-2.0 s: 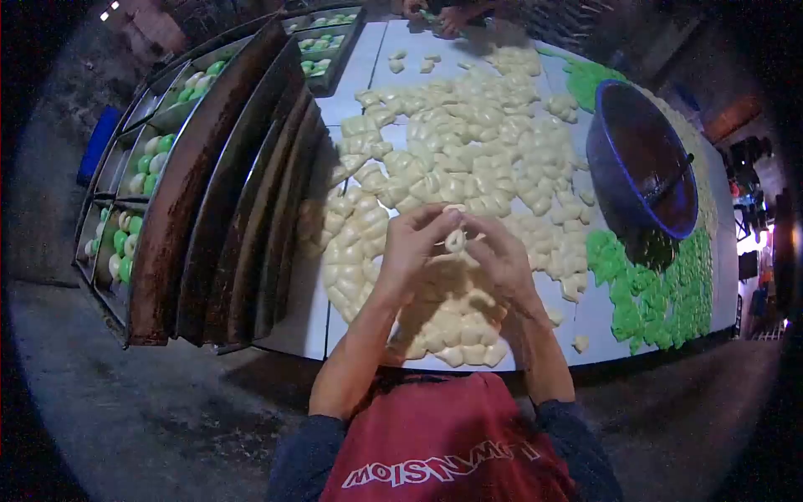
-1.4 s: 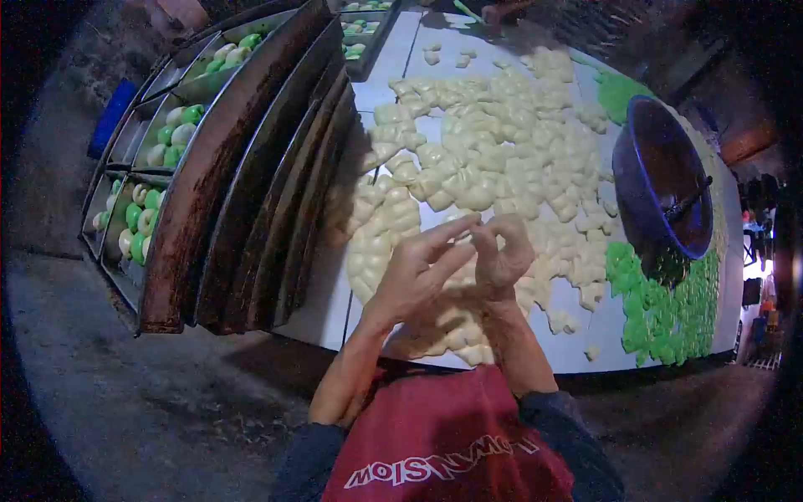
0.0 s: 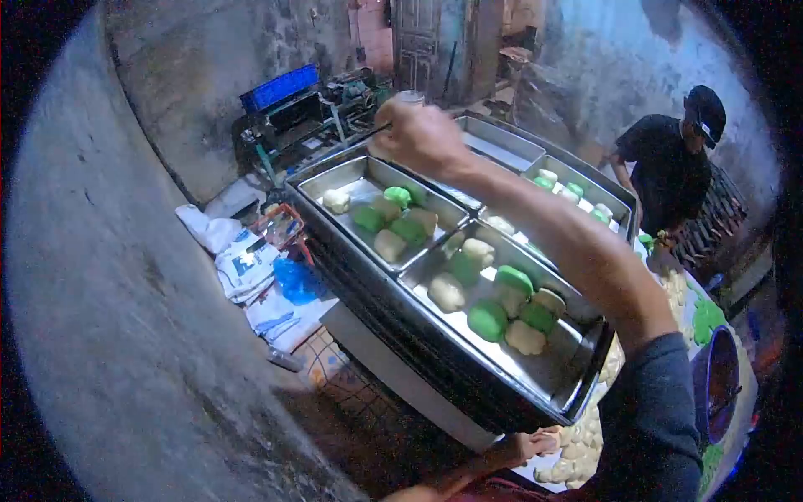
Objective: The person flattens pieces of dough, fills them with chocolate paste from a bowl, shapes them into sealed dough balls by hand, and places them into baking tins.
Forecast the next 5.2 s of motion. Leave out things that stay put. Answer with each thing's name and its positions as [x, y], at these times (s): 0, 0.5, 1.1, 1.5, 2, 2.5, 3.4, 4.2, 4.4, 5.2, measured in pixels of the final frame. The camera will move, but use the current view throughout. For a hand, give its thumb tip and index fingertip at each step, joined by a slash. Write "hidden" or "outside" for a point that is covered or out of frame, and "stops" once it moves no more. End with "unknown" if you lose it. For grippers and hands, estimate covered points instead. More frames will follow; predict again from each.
cream dough ball: [562, 275] [387, 183] hidden hidden hidden hidden hidden hidden hidden hidden
green dough piece: hidden hidden hidden outside outside outside outside outside [667, 497] [660, 491]
left hand: [549, 445]/[551, 437] [539, 443]/[544, 437] [626, 459]/[626, 452] [663, 452]/[665, 445] [666, 469]/[669, 466] [658, 487]/[662, 483] [663, 500]/[670, 497] outside/[675, 499] [672, 495]/[670, 493] [660, 488]/[669, 480]
right hand: [380, 140]/[385, 124] [419, 136]/[430, 132] [695, 456]/[694, 456] [661, 466]/[663, 463] outside outside outside outside [673, 499]/[679, 490] [666, 489]/[670, 485]

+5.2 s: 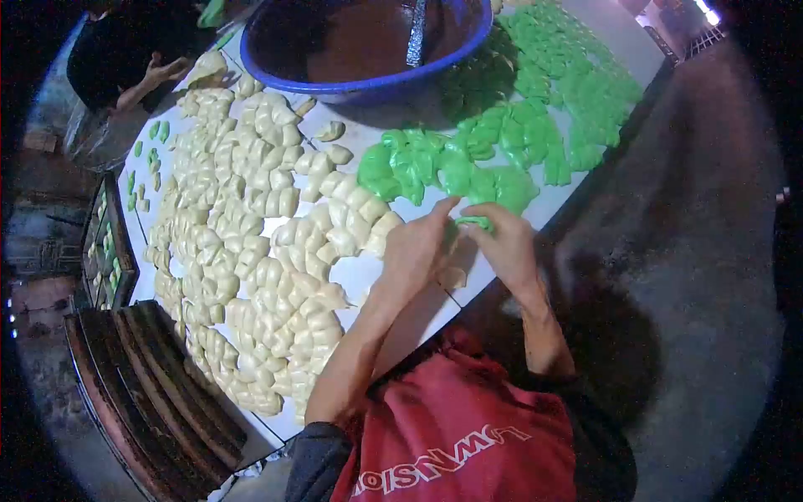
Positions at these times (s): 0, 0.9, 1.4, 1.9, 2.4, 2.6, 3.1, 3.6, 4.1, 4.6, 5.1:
green dough piece: [473, 223] [462, 206] [429, 197] [343, 67] [348, 74] [313, 70] [285, 232] [257, 287] [230, 315] [203, 407] outside
left hand: [454, 238]/[457, 208] [455, 220]/[445, 196] [465, 211]/[415, 137] [396, 190]/[389, 169] [361, 197]/[362, 183] [330, 163]/[340, 149] [258, 256]/[269, 243] [225, 291]/[236, 277] [225, 331]/[218, 311] [196, 426]/[189, 412] outside
right hand: [468, 228]/[469, 210] [463, 210]/[460, 190] [428, 183]/[424, 161] [342, 67]/[342, 61] [325, 63]/[329, 70] [297, 40]/[296, 47] [291, 258]/[268, 223] [243, 299]/[235, 280] [217, 325]/[210, 315] [183, 412]/[183, 391] unknown

